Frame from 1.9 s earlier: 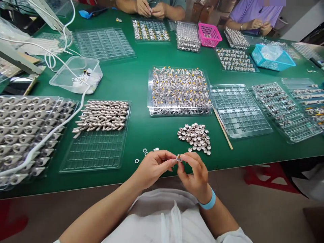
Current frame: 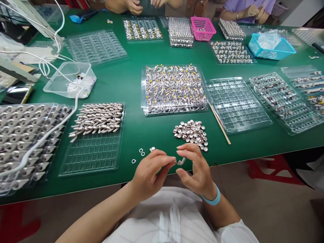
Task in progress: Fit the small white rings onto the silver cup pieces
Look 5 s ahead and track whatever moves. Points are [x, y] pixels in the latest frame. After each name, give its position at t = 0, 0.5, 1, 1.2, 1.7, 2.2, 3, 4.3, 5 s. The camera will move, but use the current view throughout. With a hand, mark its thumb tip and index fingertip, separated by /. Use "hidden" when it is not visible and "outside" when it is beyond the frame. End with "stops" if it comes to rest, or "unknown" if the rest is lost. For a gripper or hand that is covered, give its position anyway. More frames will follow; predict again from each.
silver earbud-shaped piece with yellow tab: [181, 161] [176, 162] [176, 164] [176, 164] [176, 167] [176, 175] [202, 168] [178, 163] [185, 161]
small white ring: hidden hidden hidden hidden hidden [168, 169] [143, 161] stops
left hand: [169, 164]/[177, 161] [168, 163]/[174, 161] [170, 165]/[172, 165] [169, 165]/[172, 166] [169, 167]/[170, 172] [162, 166]/[163, 171] [182, 151]/[182, 146] [174, 159]/[177, 153] [175, 164]/[176, 158]
right hand: [179, 169]/[178, 155] [176, 165]/[176, 164] [178, 166]/[178, 168] [178, 166]/[177, 168] [179, 168]/[179, 172] [177, 175]/[178, 178] [202, 168]/[202, 171] [181, 169]/[179, 170] [185, 160]/[184, 165]

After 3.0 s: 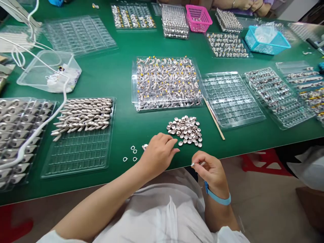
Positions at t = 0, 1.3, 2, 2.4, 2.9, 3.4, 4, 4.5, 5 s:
silver earbud-shaped piece with yellow tab: [195, 165] [171, 160] [178, 157] [175, 157] [170, 157] [171, 157] [169, 158] [172, 157] [169, 153]
round silver cap: hidden [168, 152] [165, 157] [169, 157] [167, 157] [167, 157] [166, 159] [165, 158] [163, 156]
left hand: [175, 148]/[175, 143] [167, 156]/[170, 150] [168, 161]/[169, 155] [169, 160]/[173, 156] [168, 159]/[171, 155] [168, 159]/[172, 156] [168, 159]/[172, 156] [167, 161]/[172, 159] [163, 158]/[166, 154]
right hand: [195, 164]/[196, 167] [174, 166]/[171, 167] [178, 157]/[177, 162] [171, 158]/[173, 161] [171, 158]/[171, 161] [170, 157]/[172, 161] [170, 158]/[172, 162] [168, 159]/[173, 160] [168, 157]/[168, 151]

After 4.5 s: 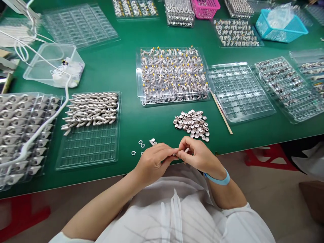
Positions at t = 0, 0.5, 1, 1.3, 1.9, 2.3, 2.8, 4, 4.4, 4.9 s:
round silver cap: [173, 151] [172, 150] [172, 151] [171, 154] [174, 151] hidden hidden [175, 151] [178, 153] [179, 159]
left hand: [176, 155]/[181, 153] [172, 152]/[174, 148] [175, 151]/[175, 151] [172, 153]/[173, 154] [173, 152]/[176, 150] [176, 154]/[180, 150] [177, 156]/[181, 153] [179, 156]/[177, 151] [178, 153]/[178, 156] [179, 155]/[180, 149]
right hand: [176, 152]/[181, 154] [177, 151]/[176, 145] [177, 152]/[178, 147] [176, 156]/[176, 151] [178, 154]/[177, 152] [179, 154]/[180, 151] [178, 154]/[182, 153] [184, 154]/[179, 150] [185, 153]/[179, 150] [183, 153]/[182, 150]

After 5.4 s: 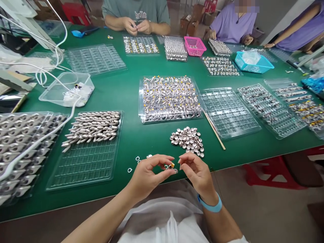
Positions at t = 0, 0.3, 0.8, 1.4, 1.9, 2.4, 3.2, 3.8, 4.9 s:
round silver cap: [175, 170] [174, 168] [172, 164] [172, 163] hidden hidden [173, 173] [172, 170] [168, 168]
left hand: [175, 171]/[173, 168] [175, 170]/[174, 168] [170, 166]/[173, 162] [173, 167]/[175, 160] [175, 169]/[175, 163] [172, 169]/[175, 166] [174, 169]/[175, 166] [172, 168]/[173, 165] [168, 162]/[168, 162]
right hand: [182, 166]/[179, 161] [177, 168]/[176, 168] [176, 172]/[174, 169] [179, 169]/[175, 168] [178, 168]/[177, 169] [178, 169]/[176, 171] [176, 167]/[174, 170] [175, 165]/[173, 169] [170, 174]/[172, 165]

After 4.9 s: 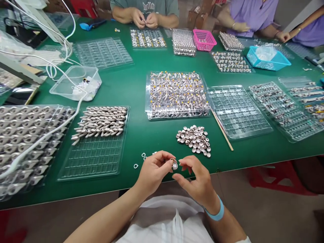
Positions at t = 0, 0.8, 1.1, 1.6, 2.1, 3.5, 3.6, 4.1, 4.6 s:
silver earbud-shaped piece with yellow tab: [174, 164] [180, 166] [179, 164] [180, 163] [179, 167] [177, 166] [178, 167] [182, 170] [178, 168]
round silver cap: [175, 166] [180, 164] [179, 162] [180, 162] [178, 165] [176, 164] [176, 165] [181, 169] [178, 167]
left hand: [175, 161]/[175, 160] [177, 163]/[178, 161] [178, 163]/[179, 160] [179, 166]/[184, 160] [178, 167]/[178, 170] [180, 165]/[172, 174] [181, 167]/[173, 175] [176, 173]/[180, 170] [174, 168]/[178, 167]
right hand: [177, 173]/[179, 164] [181, 166]/[182, 163] [181, 165]/[180, 161] [184, 166]/[182, 161] [183, 169]/[178, 162] [180, 172]/[176, 164] [181, 171]/[177, 167] [181, 171]/[178, 171] [182, 171]/[176, 165]

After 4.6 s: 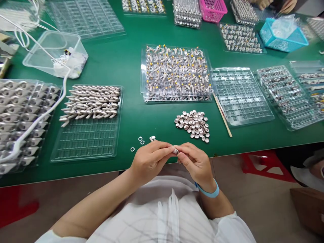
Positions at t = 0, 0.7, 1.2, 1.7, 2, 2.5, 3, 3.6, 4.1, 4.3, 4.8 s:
left hand: [171, 152]/[176, 151] [171, 154]/[177, 153] [169, 155]/[176, 154] [169, 156]/[176, 155] [168, 156]/[176, 155] [168, 155]/[175, 155] [168, 155]/[174, 155] [168, 156]/[173, 157] stops

